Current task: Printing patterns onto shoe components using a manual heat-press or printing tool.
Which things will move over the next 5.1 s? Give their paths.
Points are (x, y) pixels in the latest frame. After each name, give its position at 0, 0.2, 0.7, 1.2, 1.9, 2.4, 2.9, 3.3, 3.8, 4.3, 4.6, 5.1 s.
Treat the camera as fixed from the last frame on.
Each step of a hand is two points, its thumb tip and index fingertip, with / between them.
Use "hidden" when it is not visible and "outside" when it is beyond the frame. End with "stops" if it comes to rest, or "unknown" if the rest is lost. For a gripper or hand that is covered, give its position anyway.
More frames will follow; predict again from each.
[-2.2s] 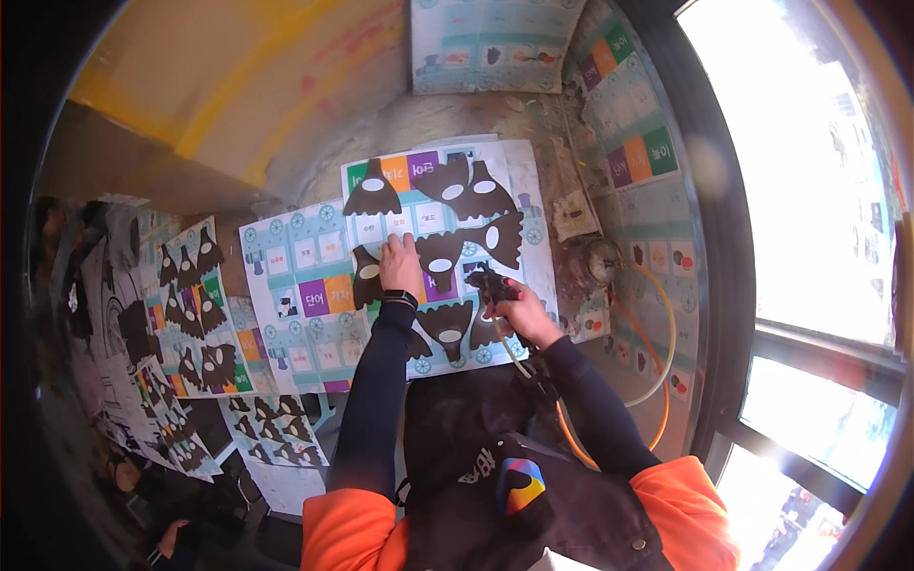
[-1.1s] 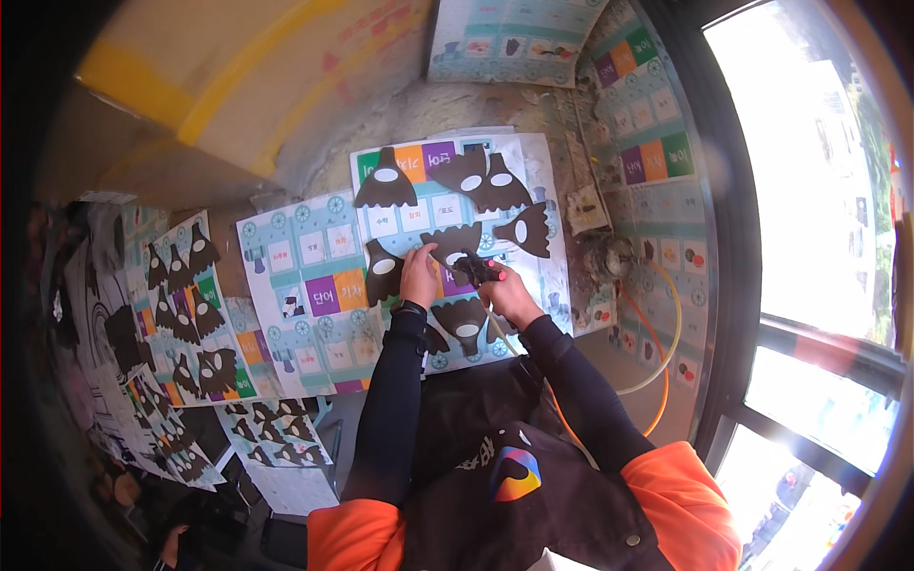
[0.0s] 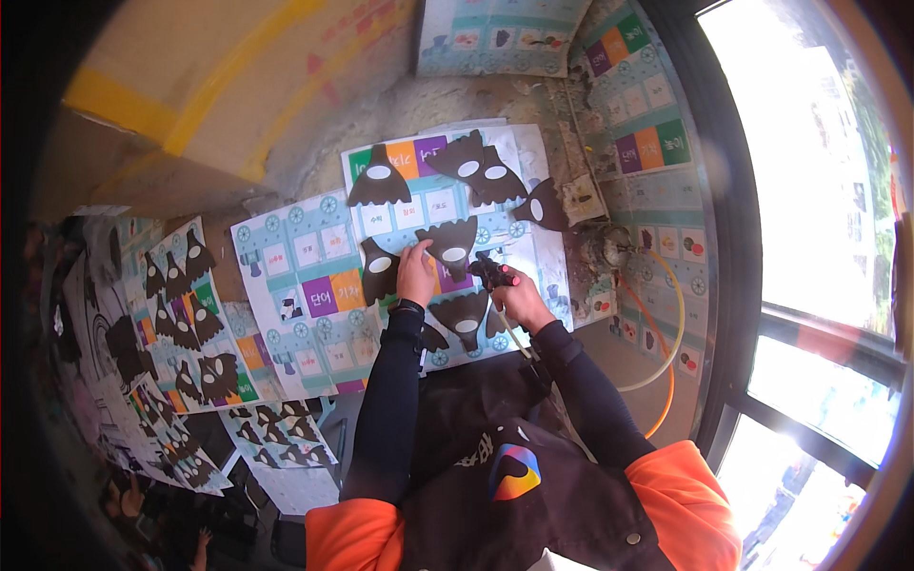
black spray gun with hoses: (488, 273) (486, 273) (531, 264) (561, 276) (577, 293) (578, 297) (551, 262) (546, 260) (533, 250) (537, 251) (549, 246) (545, 261)
black scalloped shoe piece: (541, 207) (541, 207) (541, 207) (541, 207) (541, 207) (565, 229) (548, 243) (542, 228) (525, 224) (523, 228) (521, 230) (514, 231)
left hand: (424, 257)/(428, 242) (425, 256)/(429, 241) (414, 275)/(412, 259) (399, 367)/(381, 373) (502, 222)/(494, 208) (502, 252)/(494, 263) (488, 231)/(493, 213) (482, 230)/(481, 217) (482, 238)/(479, 227) stops
right hand: (496, 292)/(495, 284) (492, 294)/(491, 287) (532, 288)/(524, 272) (559, 297)/(548, 281) (579, 315)/(570, 297) (579, 317)/(571, 299) (556, 284)/(546, 271) (546, 282)/(540, 268) (541, 271)/(537, 262) (545, 271)/(540, 266) (552, 266)/(548, 261) (554, 279)/(548, 274)

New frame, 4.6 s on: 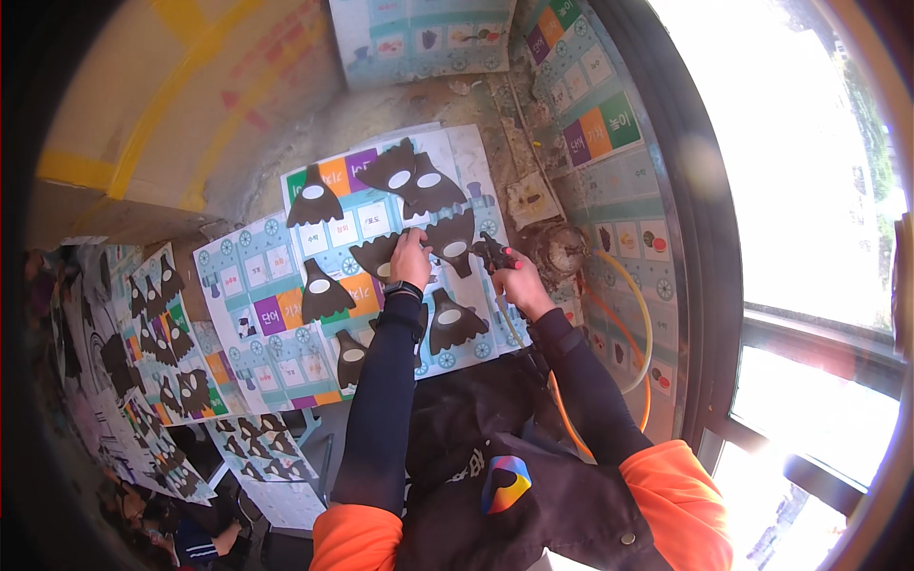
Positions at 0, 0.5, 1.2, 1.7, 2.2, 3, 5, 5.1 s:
black spray gun with hoses: (493, 254) (488, 271) (514, 253) (502, 230) (464, 182) (453, 179) (408, 181) (405, 183)
black scalloped shoe piece: (393, 170) (393, 170) (393, 170) (383, 165) (393, 164) (362, 180) stops
left hand: (424, 251)/(421, 239) (428, 248)/(422, 237) (425, 242)/(424, 232) (405, 205)/(406, 191) (397, 195)/(384, 150) (409, 210)/(401, 202) (338, 208)/(346, 192) (335, 210)/(346, 190)
right hand: (497, 276)/(494, 270) (498, 290)/(493, 285) (520, 281)/(509, 263) (507, 257)/(493, 238) (462, 207)/(456, 199) (455, 197)/(453, 194) (411, 209)/(408, 204) (402, 210)/(399, 206)

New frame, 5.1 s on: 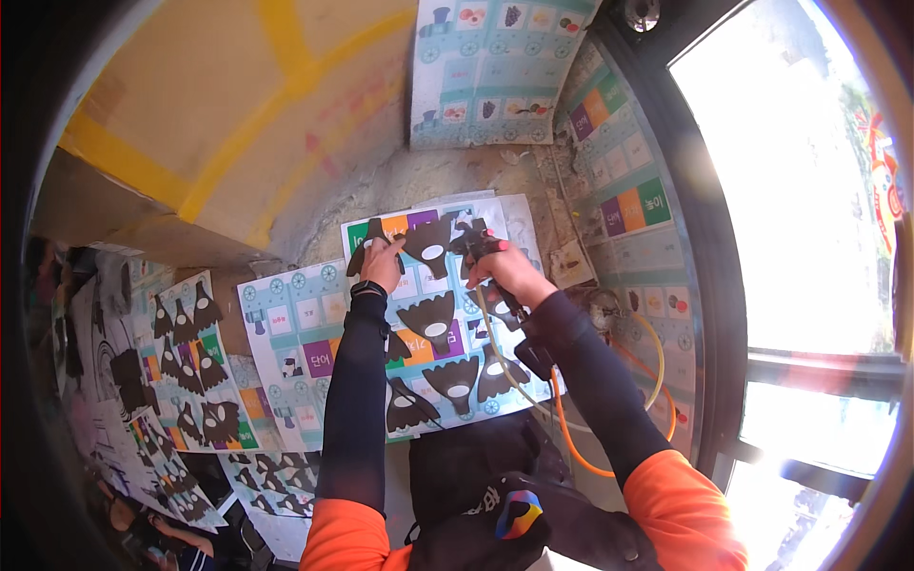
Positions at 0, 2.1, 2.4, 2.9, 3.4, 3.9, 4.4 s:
black spray gun with hoses: (480, 247) (470, 248) (456, 250) (401, 263) (402, 254) (391, 253) (403, 256)
black scalloped shoe piece: (430, 243) (402, 236) (345, 250) stops
black scalloped shoe piece: (366, 248) (366, 248) (366, 248) (366, 248) (366, 248) (381, 270) (382, 269)
left hand: (392, 259)/(403, 241) (398, 262)/(409, 242) (371, 269)/(356, 260) (389, 280)/(382, 294) (382, 293)/(371, 299) (389, 290)/(379, 292) (387, 290)/(377, 293)
right hand: (478, 271)/(472, 267) (475, 271)/(478, 275) (464, 272)/(457, 265) (409, 288)/(411, 279) (412, 278)/(409, 274) (404, 272)/(405, 273) (413, 274)/(413, 274)

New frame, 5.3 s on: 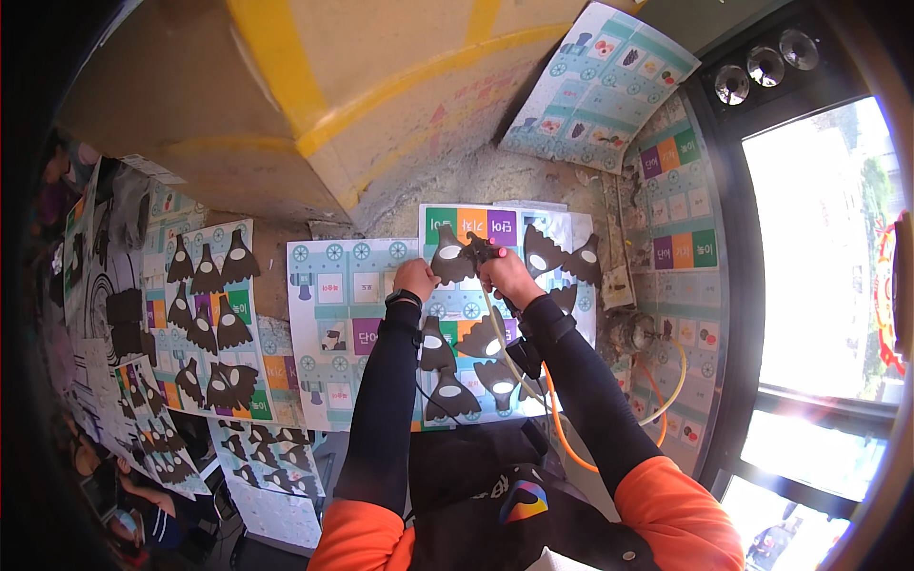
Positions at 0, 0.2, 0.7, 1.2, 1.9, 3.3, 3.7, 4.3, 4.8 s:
black spray gun with hoses: (481, 253) (478, 249) (537, 279) (592, 394) (597, 389) hidden hidden hidden hidden
left hand: (438, 280)/(427, 279) (437, 280)/(427, 280) (438, 278)/(428, 269) (400, 266)/(388, 256) (384, 335)/(376, 330) (348, 401)/(344, 394) (362, 406)/(360, 399) (405, 406)/(395, 399) (409, 382)/(411, 372)
right hand: (481, 267)/(482, 276) (479, 263)/(479, 270) (530, 307)/(532, 290) (585, 407)/(599, 384) (517, 336)/(515, 330) (572, 254)/(581, 248) (582, 268)/(590, 264) (572, 344)/(574, 338) (568, 346)/(565, 344)

